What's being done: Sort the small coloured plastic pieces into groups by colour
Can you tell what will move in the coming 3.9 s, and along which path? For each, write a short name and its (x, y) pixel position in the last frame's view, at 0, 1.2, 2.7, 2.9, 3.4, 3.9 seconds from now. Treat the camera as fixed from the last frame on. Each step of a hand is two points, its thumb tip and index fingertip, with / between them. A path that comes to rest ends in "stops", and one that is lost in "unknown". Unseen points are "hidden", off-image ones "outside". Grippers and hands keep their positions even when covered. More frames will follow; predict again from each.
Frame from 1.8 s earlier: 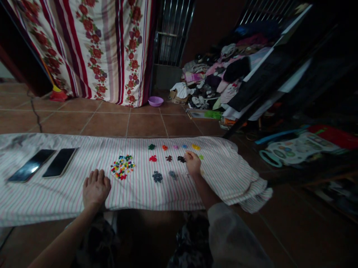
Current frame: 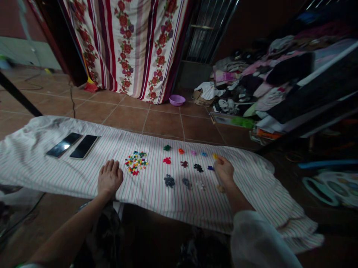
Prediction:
small yellow plastic piece: hidden hidden (151, 160) (158, 159) (189, 158) (222, 163)

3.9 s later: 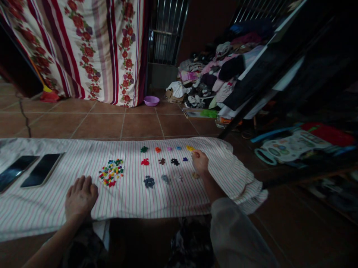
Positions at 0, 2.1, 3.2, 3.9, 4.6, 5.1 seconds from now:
small dark blue plastic piece: hidden hidden hidden hidden (117, 164) (133, 162)
right hand: (195, 154)/(192, 153) (195, 149)/(192, 146) (115, 185)/(110, 186) (123, 166)/(120, 166) (121, 166)/(119, 164) (136, 164)/(134, 163)

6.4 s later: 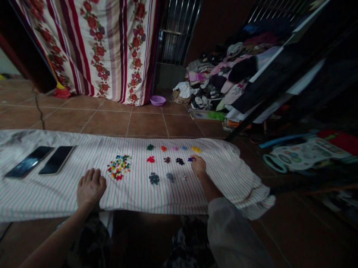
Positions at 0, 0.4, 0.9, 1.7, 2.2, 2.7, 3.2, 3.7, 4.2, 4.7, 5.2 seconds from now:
small orange plastic piece: hidden hidden hidden hidden hidden (130, 169) (139, 159) (163, 147) (164, 147) (165, 147) hidden
right hand: (194, 161)/(190, 157) (194, 162)/(189, 157) (195, 160)/(190, 156) (140, 166)/(136, 166) (129, 171)/(127, 171) (132, 171)/(128, 171) (143, 161)/(138, 161) (166, 148)/(161, 146) unknown

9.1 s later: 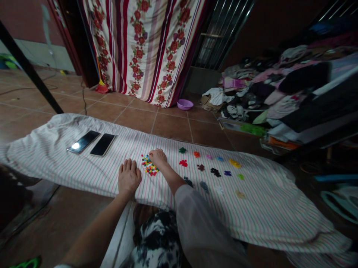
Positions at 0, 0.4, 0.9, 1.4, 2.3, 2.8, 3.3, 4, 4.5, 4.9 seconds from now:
small blue plastic piece: (149, 155) (150, 150) (170, 157) (206, 174) (234, 174) (233, 173) (231, 174) (235, 176) stops
left hand: (137, 169)/(135, 162) (137, 170)/(135, 162) (137, 170)/(135, 162) (136, 170)/(134, 164) (141, 173)/(139, 169) (140, 171)/(137, 169) (140, 171)/(137, 169) (139, 171)/(134, 164) stops
right hand: (151, 155)/(148, 155) (150, 153)/(148, 153) (170, 160)/(169, 159) (206, 177)/(203, 175) (237, 177)/(231, 173) (234, 177)/(227, 172) (235, 177)/(227, 172) (183, 162)/(179, 160) (157, 163)/(153, 162) (158, 163)/(153, 164)

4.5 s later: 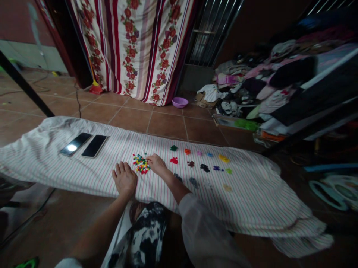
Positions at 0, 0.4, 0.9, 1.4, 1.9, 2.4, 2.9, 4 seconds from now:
small brown plastic piece: hidden hidden (146, 160) (148, 158) (166, 156) (190, 163) (189, 163) hidden
right hand: (149, 162)/(145, 161) (149, 161)/(144, 162) (148, 162)/(144, 162) (148, 161)/(147, 159) (166, 158)/(164, 157) (193, 164)/(190, 164) (189, 165)/(188, 161) (188, 162)/(185, 159)

